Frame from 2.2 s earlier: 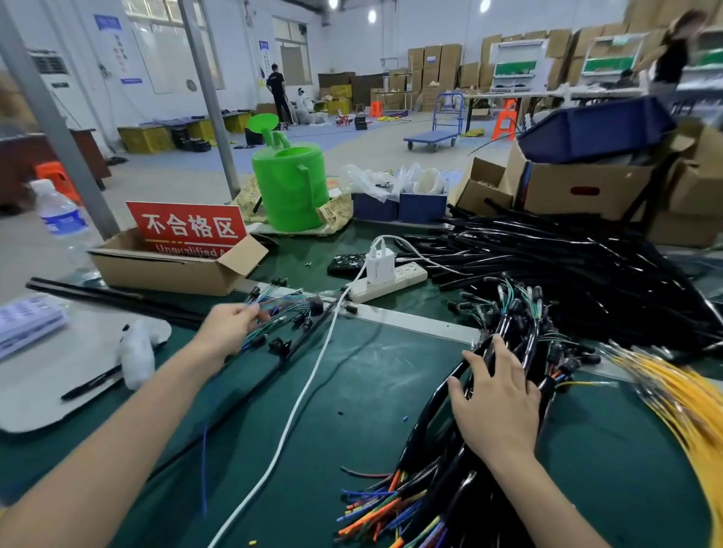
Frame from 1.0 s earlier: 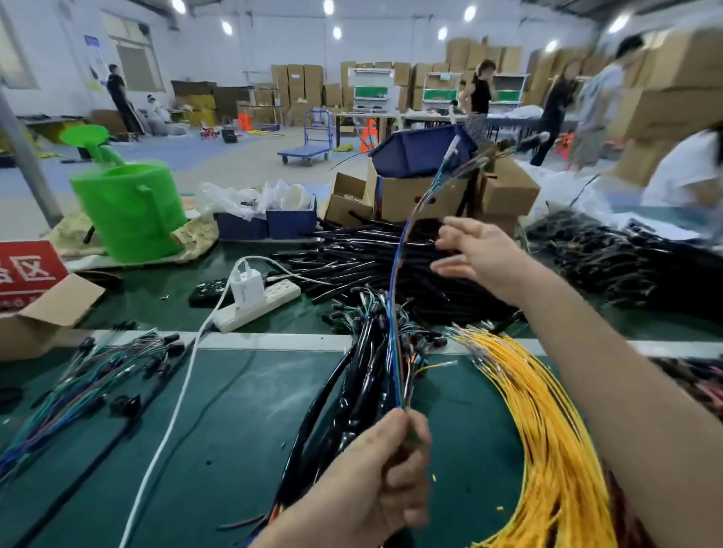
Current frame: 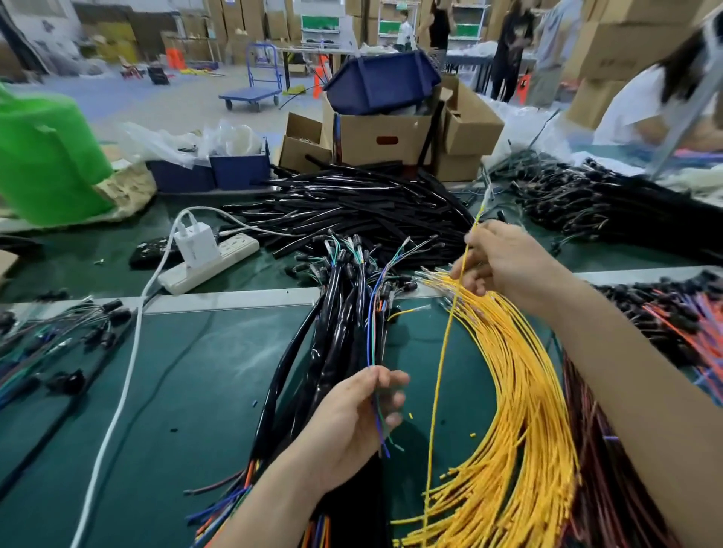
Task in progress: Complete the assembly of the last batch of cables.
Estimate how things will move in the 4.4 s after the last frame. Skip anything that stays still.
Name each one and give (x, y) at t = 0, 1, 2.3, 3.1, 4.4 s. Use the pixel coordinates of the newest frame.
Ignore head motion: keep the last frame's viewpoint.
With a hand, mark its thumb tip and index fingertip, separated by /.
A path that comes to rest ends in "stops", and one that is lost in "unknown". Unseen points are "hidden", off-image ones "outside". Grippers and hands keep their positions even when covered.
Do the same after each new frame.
multicolored wire bundle: (371, 333) (374, 336) (382, 342) (378, 339) (381, 345)
yellow wire: (444, 350) (377, 325) (394, 333) (386, 334) (388, 331)
red and black wire pair: hidden hidden hidden (522, 216) (392, 342)
left hand: (383, 370)/(385, 384) (389, 375)/(402, 379) (393, 387)/(414, 383) (393, 382)/(407, 386) (389, 380)/(399, 393)
right hand: (466, 240)/(468, 245) (379, 288)/(381, 303) (554, 315)/(573, 316) (563, 106)/(560, 115) (654, 316)/(667, 330)

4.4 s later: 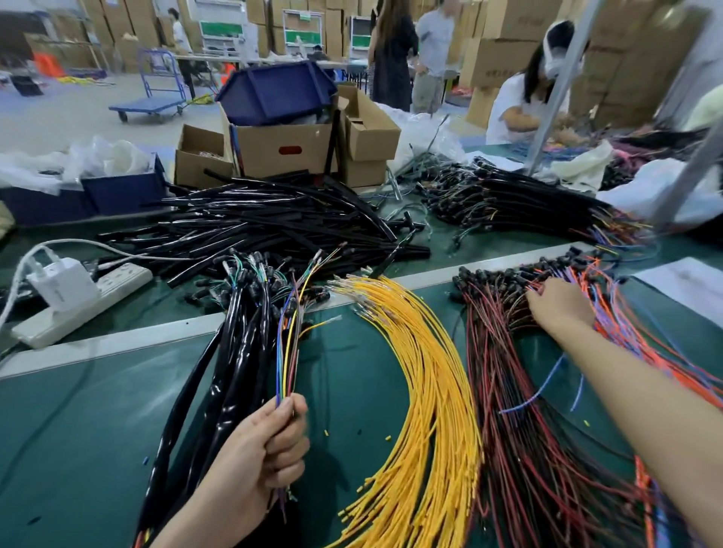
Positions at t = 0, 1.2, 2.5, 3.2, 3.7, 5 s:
multicolored wire bundle: (282, 367) (275, 366) (279, 346) (274, 363) (267, 375) (332, 352)
yellow wire: (289, 350) (278, 347) (293, 325) hidden hidden hidden
orange and blue wire pair: hidden (384, 311) (309, 335) hidden hidden hidden
left hand: (295, 403)/(305, 414) (288, 394)/(311, 391) (297, 414)/(287, 434) (147, 379)/(150, 344) (182, 353)/(227, 332) (303, 331)/(316, 312)
right hand: (535, 293)/(546, 303) (376, 231)/(379, 228) (215, 396)/(192, 391) (270, 354)/(272, 370) (263, 369)/(254, 368) (312, 339)/(309, 338)

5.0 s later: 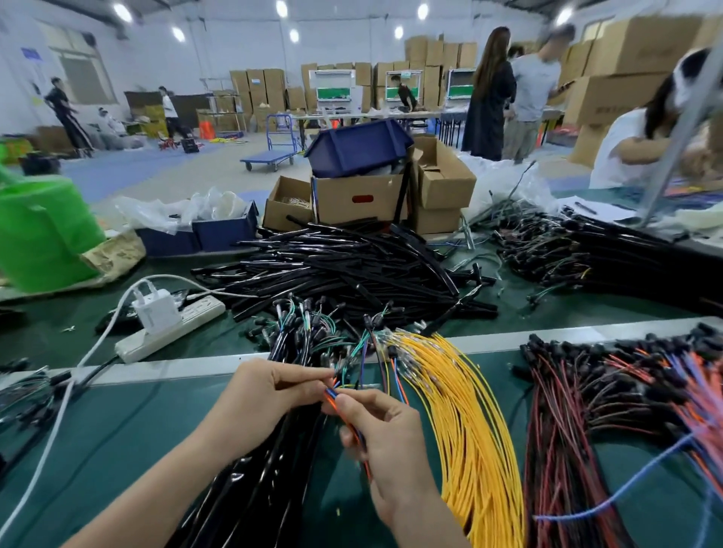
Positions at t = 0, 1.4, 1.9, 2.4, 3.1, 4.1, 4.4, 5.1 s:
multicolored wire bundle: (352, 420) (367, 412) (332, 426) (338, 415) (340, 422) (347, 426) (345, 428) (340, 444)
black cable sleeve: hidden hidden (164, 474) (157, 497) (170, 485) (183, 475) (176, 482) (137, 481)
right hand: (335, 401)/(331, 400) (353, 400)/(353, 401) (318, 410)/(311, 405) (318, 411)/(302, 407) (328, 421)/(317, 424) (338, 419)/(337, 428) (328, 427)/(328, 435) (328, 442)/(328, 452)

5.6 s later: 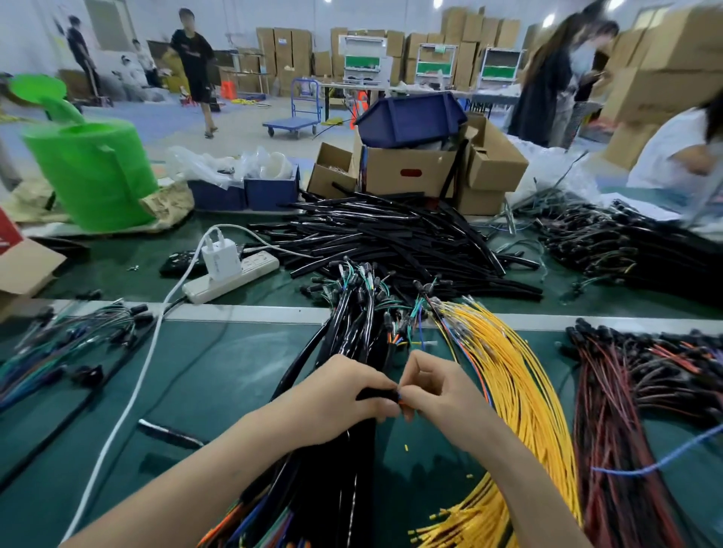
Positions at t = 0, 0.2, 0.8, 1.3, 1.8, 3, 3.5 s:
multicolored wire bundle: (418, 393) (414, 387) (388, 398) (372, 376) (374, 362) (361, 361) (363, 366)
black cable sleeve: (243, 435) (236, 435) (229, 463) (214, 444) (226, 426) (289, 457) (271, 433)
left hand: (399, 405)/(408, 403) (391, 399)/(395, 391) (362, 395)/(342, 410) (359, 380)/(343, 397) (362, 378)/(337, 378) (337, 379)/(316, 403) (333, 379)/(308, 394)
right hand: (400, 393)/(404, 397) (385, 367)/(391, 372) (385, 365)/(412, 411) (374, 342)/(395, 387) (367, 321)/(389, 374) (359, 313)/(395, 353) (371, 320)/(371, 364)

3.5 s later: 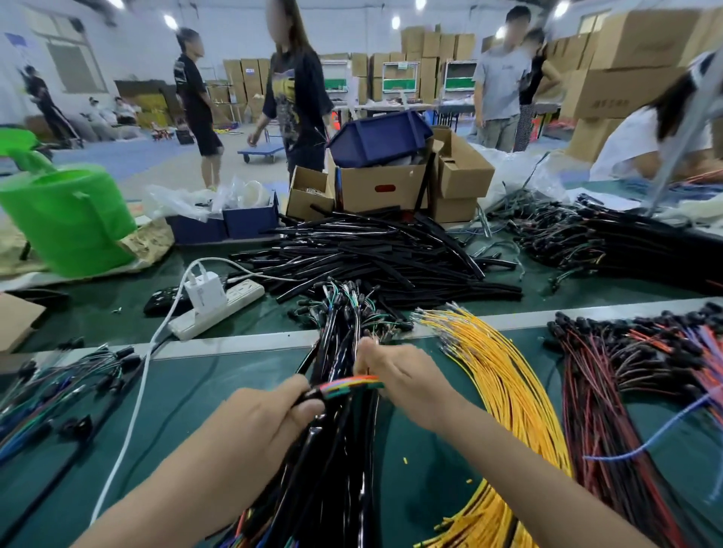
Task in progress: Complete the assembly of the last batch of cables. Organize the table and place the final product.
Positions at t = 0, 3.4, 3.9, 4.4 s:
multicolored wire bundle: (352, 384) (367, 459) (379, 426) (363, 366)
black cable sleeve: (265, 463) (345, 461) (369, 437) (355, 383)
left hand: (322, 402)/(300, 419) (263, 444)/(276, 449) (322, 479)/(320, 502) (324, 492)/(338, 461)
right hand: (354, 339)/(361, 381) (393, 407)/(417, 394) (434, 336)/(404, 349) (357, 279)/(355, 290)

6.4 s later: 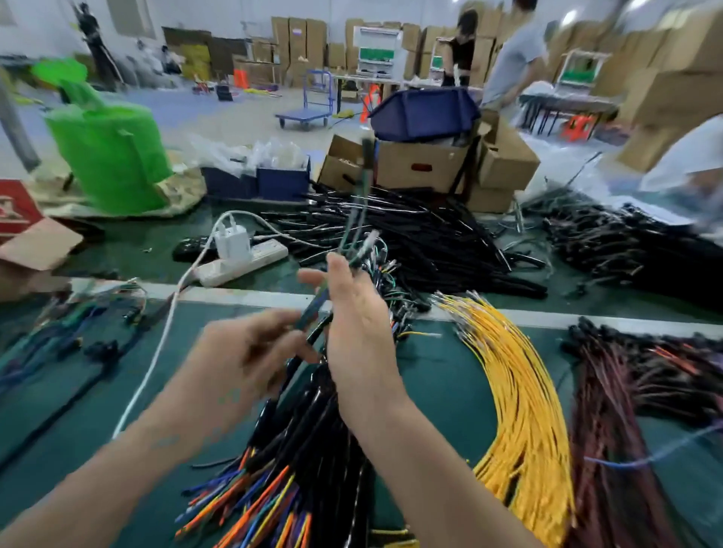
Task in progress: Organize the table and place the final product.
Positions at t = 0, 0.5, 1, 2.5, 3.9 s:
blue and green wire bundle: (316, 305) (396, 293) (386, 333) (381, 340) (375, 343)
left hand: (310, 328)/(323, 331) (373, 414)/(388, 435) (392, 391)/(415, 371) (389, 409)/(400, 403) (389, 408)/(393, 409)
right hand: (315, 260)/(290, 282) (473, 167)/(453, 174) (515, 337)/(512, 340) (603, 399)/(635, 404) (553, 149)/(534, 196)

